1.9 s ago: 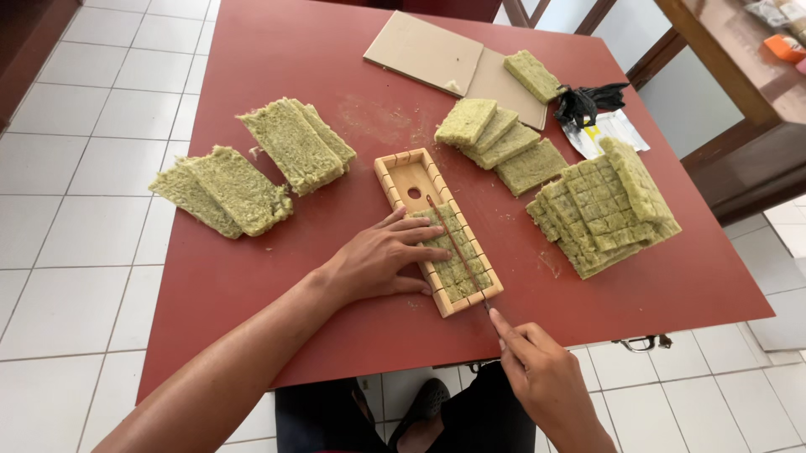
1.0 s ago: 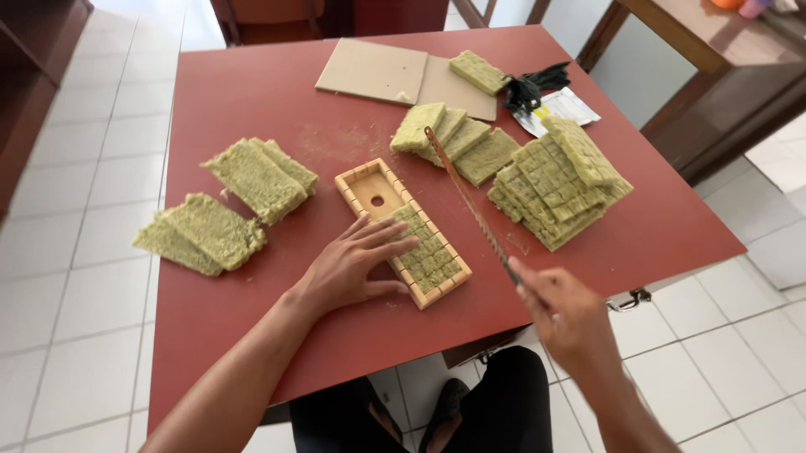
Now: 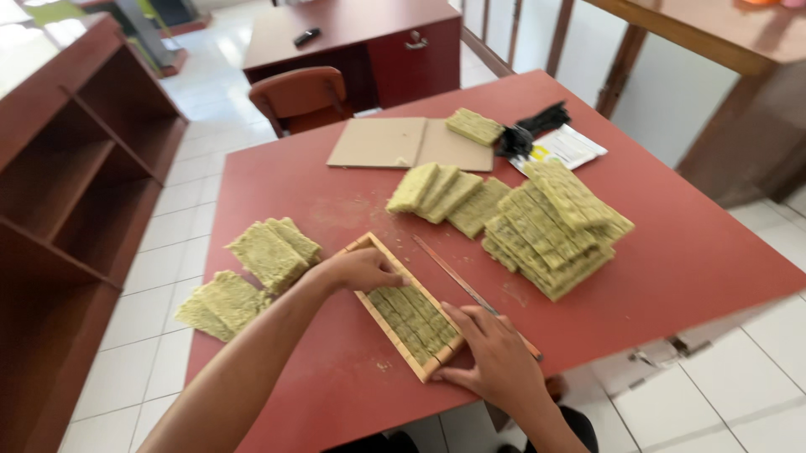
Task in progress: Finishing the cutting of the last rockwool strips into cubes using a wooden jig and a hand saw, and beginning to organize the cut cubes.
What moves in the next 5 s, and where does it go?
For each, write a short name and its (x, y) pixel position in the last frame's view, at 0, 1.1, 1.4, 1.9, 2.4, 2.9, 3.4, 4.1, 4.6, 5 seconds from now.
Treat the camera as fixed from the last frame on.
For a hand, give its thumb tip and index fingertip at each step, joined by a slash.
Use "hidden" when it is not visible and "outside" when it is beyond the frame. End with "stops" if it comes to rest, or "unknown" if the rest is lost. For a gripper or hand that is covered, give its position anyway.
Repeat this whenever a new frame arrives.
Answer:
wooden cutting jig: (401, 306) (412, 312) (412, 312) (412, 312) (412, 312) (410, 294) (407, 278) (404, 307) (394, 307) (392, 307)
grid-scored rockwool slab: (413, 318) (416, 289) (444, 290) (555, 192) stops
rectangular rockwool slab: (412, 187) (412, 187) (412, 187) (412, 187) (412, 187) (412, 187) (412, 187) (416, 190) (402, 185) (407, 299)
left hand: (409, 283)/(373, 275) (404, 262)/(411, 246) (365, 270)/(370, 254) (360, 314)/(355, 288) (365, 312)/(366, 289) (383, 316)/(379, 315) (392, 318)/(386, 313) (390, 339)/(384, 319) (389, 333)/(374, 324) (379, 333)/(353, 310)
right hand: (434, 373)/(444, 305) (465, 330)/(469, 280) (467, 318)/(466, 281) (563, 202)/(583, 197) (429, 189)/(442, 159) (274, 292)/(267, 234) (276, 287)/(289, 256) (396, 191)/(444, 186) (398, 188)/(408, 169) (410, 296)/(413, 268)

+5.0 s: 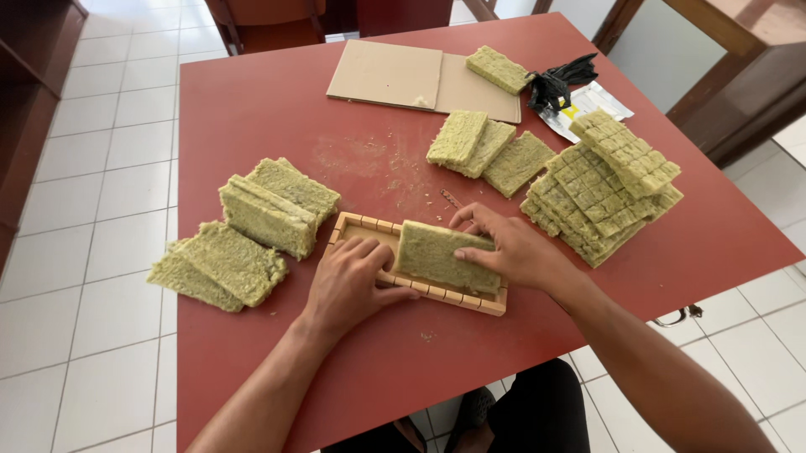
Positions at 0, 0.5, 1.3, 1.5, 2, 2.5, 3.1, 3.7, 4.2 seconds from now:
thin hacksaw blade: (451, 199) (451, 199) (451, 199) (451, 199) (451, 199) (451, 199) (509, 265) (537, 321) (451, 352)
left hand: (415, 295)/(384, 269) (408, 295)/(395, 261) (404, 293)/(395, 255) (405, 294)/(396, 252) (411, 301)/(406, 239) (416, 291)/(395, 257) (403, 301)/(394, 236) (406, 306)/(398, 250) (406, 306)/(398, 251)
right hand: (455, 256)/(455, 224) (469, 272)/(454, 247) (453, 285)/(442, 263) (455, 289)/(447, 257) (451, 308)/(442, 251) (474, 306)/(483, 242) (530, 264)/(525, 246) (524, 293)/(508, 264) (454, 322)/(442, 283)

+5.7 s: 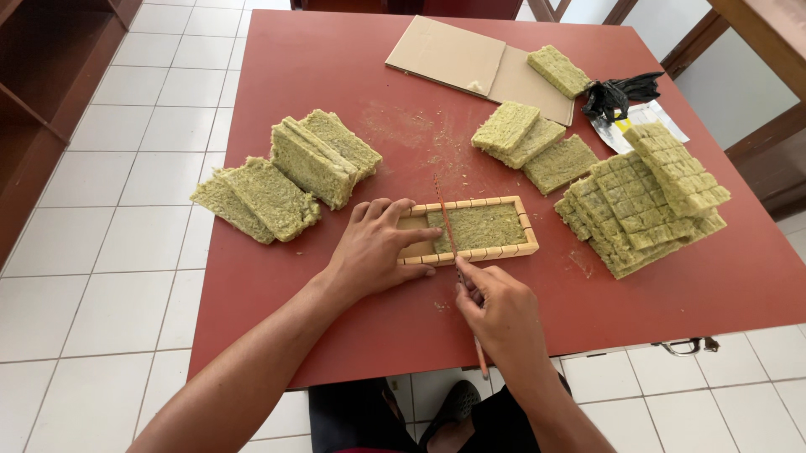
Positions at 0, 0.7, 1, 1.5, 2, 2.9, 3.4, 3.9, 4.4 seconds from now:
thin hacksaw blade: (460, 273) (457, 267) (457, 267) (456, 270) (455, 268) (487, 265) (480, 277) (473, 263) (474, 268)
left hand: (434, 271)/(440, 235) (435, 269)/(440, 235) (434, 270)/(439, 234) (433, 268)/(437, 237) (433, 271)/(437, 237) (449, 281)/(455, 225) (446, 270)/(457, 234) stops
right hand: (463, 288)/(456, 256) (464, 303)/(456, 264) (466, 305)/(459, 265) (461, 311)/(457, 271) (463, 306)/(456, 268) (491, 294)/(483, 261) (485, 292)/(474, 262) (478, 294)/(472, 260) (478, 303)/(472, 268)

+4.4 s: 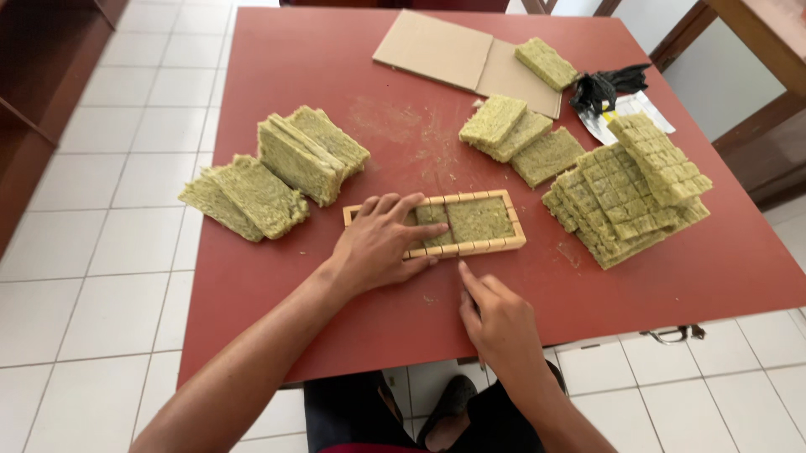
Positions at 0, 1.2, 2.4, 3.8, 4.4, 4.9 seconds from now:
thin hacksaw blade: (461, 262) (477, 257) (474, 263) (484, 263) (481, 265) (489, 257)
left hand: (435, 259)/(448, 230) (445, 260)/(461, 227) (444, 259)/(459, 227) (451, 262)/(470, 232) stops
right hand: (465, 296)/(460, 262) (484, 283)/(478, 253) (479, 297)/(475, 264) (492, 293)/(485, 260) (488, 301)/(484, 269) (492, 290)/(490, 256)

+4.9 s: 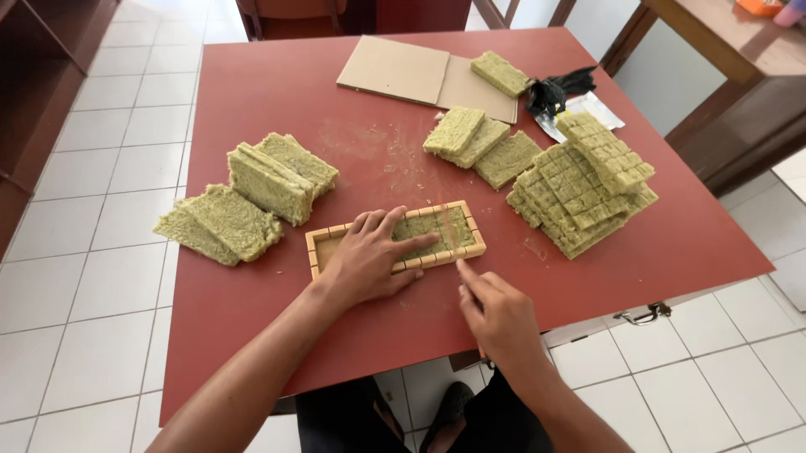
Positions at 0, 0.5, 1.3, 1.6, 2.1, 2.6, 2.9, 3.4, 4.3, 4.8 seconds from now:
wooden cutting jig: (394, 243) (394, 243) (394, 243) (394, 243) (399, 253) (421, 251) stops
thin hacksaw blade: (458, 259) (473, 262) (468, 263) (472, 270) (509, 233) (466, 296) (464, 298) (461, 298) (460, 301) (464, 305)
rectangular rockwool slab: (429, 234) (429, 234) (429, 234) (429, 234) (436, 252) (440, 268) stops
left hand: (423, 270)/(437, 238) (439, 267)/(456, 234) (436, 272)/(448, 237) (435, 273)/(449, 240) (435, 288)/(459, 254) (397, 260)/(396, 243) (401, 265)/(398, 256) (405, 268)/(404, 261) (406, 271)/(407, 262) (407, 272)/(419, 247)
right hand: (464, 290)/(459, 258) (483, 287)/(474, 259) (479, 294)/(468, 268) (482, 304)/(472, 275) (508, 277)/(513, 279) (493, 335)/(486, 306) (490, 332)/(477, 307) (487, 327)/(473, 305) (496, 340)/(471, 308) (495, 347)/(479, 317)

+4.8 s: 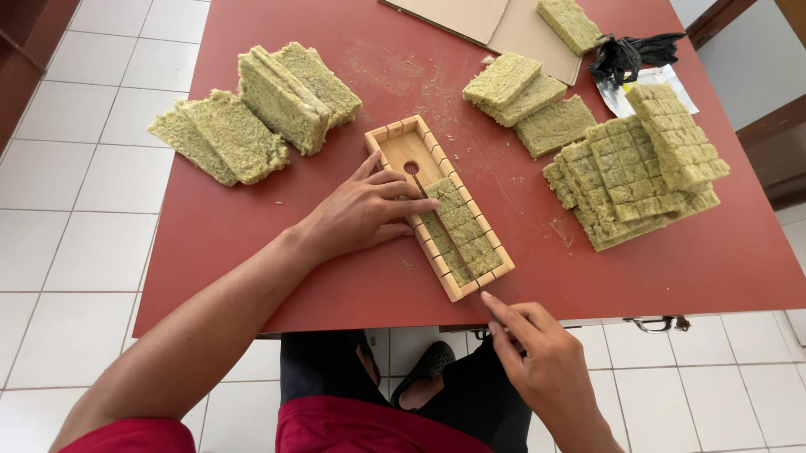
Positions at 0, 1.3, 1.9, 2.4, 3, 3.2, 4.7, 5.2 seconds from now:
thin hacksaw blade: (472, 277) (472, 279) (485, 267) (496, 278) (488, 270) (487, 270) (488, 272) (518, 222)
left hand: (417, 229)/(436, 205) (415, 222)/(425, 219) (416, 220)/(424, 215) (430, 262)/(455, 240) (427, 255)/(447, 223) (426, 256)/(451, 230) (427, 254)/(451, 230) (428, 261)/(452, 220)
right hand: (496, 327)/(486, 293) (499, 334)/(486, 299) (507, 335)/(506, 298) (522, 327)/(510, 294) (517, 325)/(504, 291) (515, 323)/(503, 290) (517, 322)/(505, 290) (540, 244)/(535, 224)

